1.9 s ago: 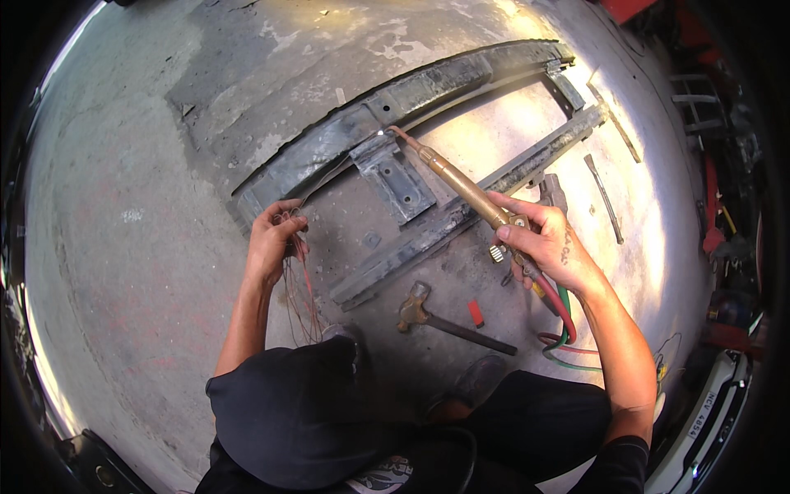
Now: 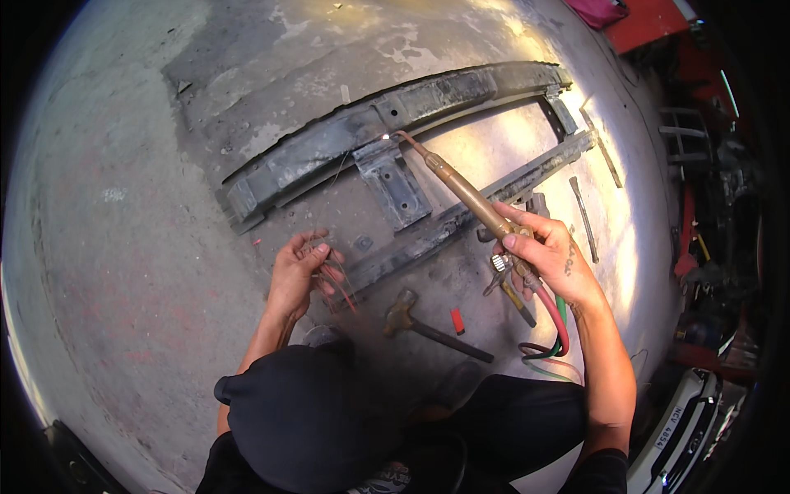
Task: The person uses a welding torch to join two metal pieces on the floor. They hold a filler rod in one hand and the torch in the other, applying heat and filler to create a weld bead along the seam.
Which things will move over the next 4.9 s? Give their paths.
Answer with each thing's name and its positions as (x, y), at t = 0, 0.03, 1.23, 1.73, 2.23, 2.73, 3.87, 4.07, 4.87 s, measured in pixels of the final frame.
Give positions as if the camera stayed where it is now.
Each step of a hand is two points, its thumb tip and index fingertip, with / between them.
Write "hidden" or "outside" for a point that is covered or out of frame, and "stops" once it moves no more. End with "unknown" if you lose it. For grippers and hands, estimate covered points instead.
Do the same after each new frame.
looped copper-colored filler wire: (330, 270) (330, 271) (320, 261) (319, 259) stops
left hand: (325, 245)/(328, 235) (325, 245)/(328, 236) (322, 227)/(319, 218) stops

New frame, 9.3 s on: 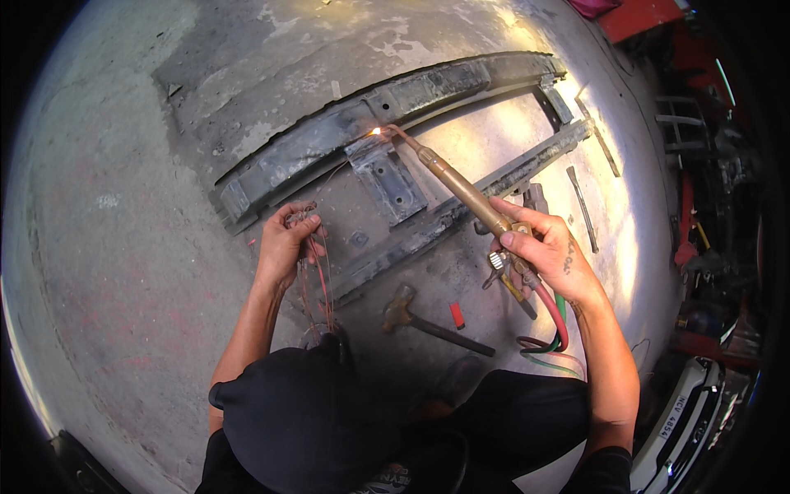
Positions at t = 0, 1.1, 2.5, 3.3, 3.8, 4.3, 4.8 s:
looped copper-colored filler wire: hidden (315, 249) (321, 261) (316, 276) (283, 255) (315, 294) (293, 261)

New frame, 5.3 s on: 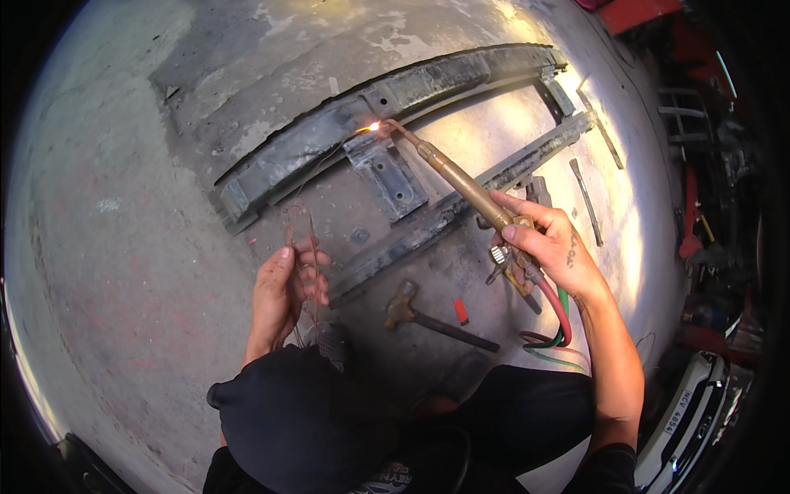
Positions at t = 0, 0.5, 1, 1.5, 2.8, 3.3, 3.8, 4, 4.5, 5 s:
looped copper-colored filler wire: (305, 266) (312, 258) (313, 255) stops
left hand: (284, 244)/(314, 243) (294, 237)/(322, 241) stops

